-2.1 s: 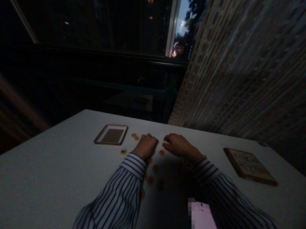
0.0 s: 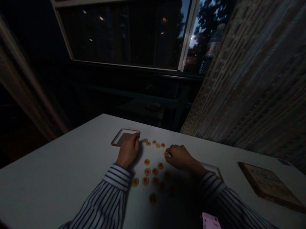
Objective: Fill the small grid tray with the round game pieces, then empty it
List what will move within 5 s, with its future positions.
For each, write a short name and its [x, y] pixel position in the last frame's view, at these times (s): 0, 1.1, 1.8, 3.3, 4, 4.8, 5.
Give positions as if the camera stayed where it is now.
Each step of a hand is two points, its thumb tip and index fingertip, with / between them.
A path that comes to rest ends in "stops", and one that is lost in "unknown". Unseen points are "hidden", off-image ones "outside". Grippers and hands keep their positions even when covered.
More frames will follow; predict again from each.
round wooden piece with black character: [158, 146] [153, 141] [148, 144] [155, 142] [157, 154] stops
left hand: [139, 139]/[140, 133] [141, 143]/[142, 136] [149, 148]/[149, 142] [139, 138]/[140, 137] [134, 138]/[136, 137] stops
right hand: [167, 156]/[170, 157] [153, 143]/[154, 143] [149, 143]/[148, 143] [156, 145]/[154, 140] [156, 157]/[157, 154] [145, 141]/[146, 140] [145, 141]/[146, 140]

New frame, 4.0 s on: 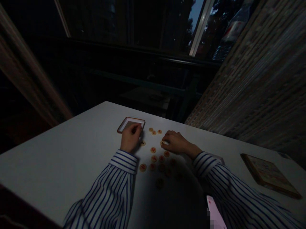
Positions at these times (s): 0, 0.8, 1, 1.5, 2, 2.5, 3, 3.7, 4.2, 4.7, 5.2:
round wooden piece with black character: [154, 133] [150, 130] [150, 129] [154, 125] [165, 127] [188, 134] [201, 148] [208, 154] [204, 159] stops
left hand: [141, 126]/[142, 125] [141, 128]/[142, 124] [141, 128]/[142, 124] [142, 128]/[143, 124] [144, 130]/[146, 125] [151, 134]/[152, 130] [171, 148]/[170, 141] [208, 162]/[209, 153] [202, 164]/[202, 156] [202, 163]/[202, 158] [202, 158]/[199, 155]
right hand: [162, 146]/[162, 143] [150, 130]/[151, 129] [151, 130]/[150, 130] [154, 125]/[153, 125] [167, 126]/[164, 127] [191, 133]/[186, 134] [206, 149]/[199, 147] [215, 155]/[206, 155] [211, 158]/[204, 158] stops

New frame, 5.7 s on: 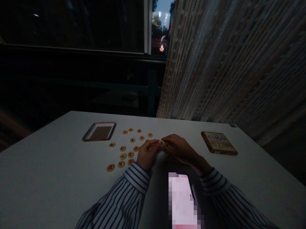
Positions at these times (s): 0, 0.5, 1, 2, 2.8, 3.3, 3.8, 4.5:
round wooden piece with black character: [162, 143] [165, 139] [168, 137] [169, 141] [168, 141] hidden hidden hidden
left hand: [161, 144]/[159, 142] [162, 145]/[160, 142] [163, 148]/[162, 145] [163, 152]/[166, 149] [164, 152]/[167, 151] stops
right hand: [162, 147]/[160, 142] [166, 143]/[163, 137] [169, 139]/[168, 135] [168, 141]/[169, 141] [167, 141]/[169, 141] [168, 142]/[169, 142] stops

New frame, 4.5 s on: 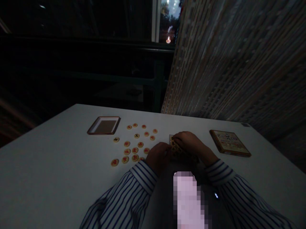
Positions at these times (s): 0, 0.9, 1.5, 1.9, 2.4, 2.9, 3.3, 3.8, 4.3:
left hand: [170, 150]/[172, 150] [169, 150]/[172, 149] [149, 131]/[150, 128] [129, 129]/[128, 126] [125, 135]/[126, 131] [128, 136]/[129, 132] [129, 137]/[130, 133] [126, 134]/[130, 130] [130, 131]/[131, 130]
right hand: [176, 140]/[173, 141] [183, 126]/[182, 125] [182, 127]/[179, 124] [179, 129]/[177, 125] [159, 136]/[157, 131] [139, 137]/[138, 134] [137, 138]/[139, 135] [135, 136]/[135, 132] [132, 135]/[133, 131]

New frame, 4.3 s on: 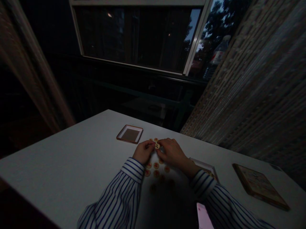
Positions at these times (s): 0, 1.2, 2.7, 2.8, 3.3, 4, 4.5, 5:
round wooden piece with black character: [157, 146] [159, 147] [195, 150] [201, 149] [205, 152] [204, 156] [203, 163] hidden
left hand: [156, 145]/[156, 144] [163, 150]/[160, 146] [202, 154]/[196, 145] [206, 151]/[201, 144] [207, 153]/[204, 149] [202, 154]/[200, 153] [193, 162]/[190, 159] [191, 164]/[190, 160]
right hand: [158, 150]/[158, 146] [180, 156]/[178, 148] [212, 158]/[205, 151] [214, 157]/[207, 150] [208, 157]/[204, 150] [206, 160]/[202, 152] [204, 164]/[201, 162] [202, 166]/[202, 165]

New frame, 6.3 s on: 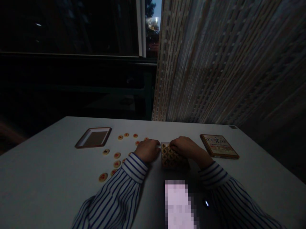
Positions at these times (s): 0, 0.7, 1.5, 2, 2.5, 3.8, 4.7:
left hand: [159, 148]/[160, 144] [160, 148]/[160, 145] [160, 149]/[160, 144] [160, 149]/[159, 145] [156, 143]/[156, 139] [115, 140]/[115, 138] [105, 149]/[105, 144]
right hand: [172, 147]/[172, 148] [172, 147]/[172, 147] [172, 147]/[172, 147] [173, 147]/[171, 147] [179, 138]/[175, 135] [167, 144]/[166, 132] [138, 140]/[139, 129]

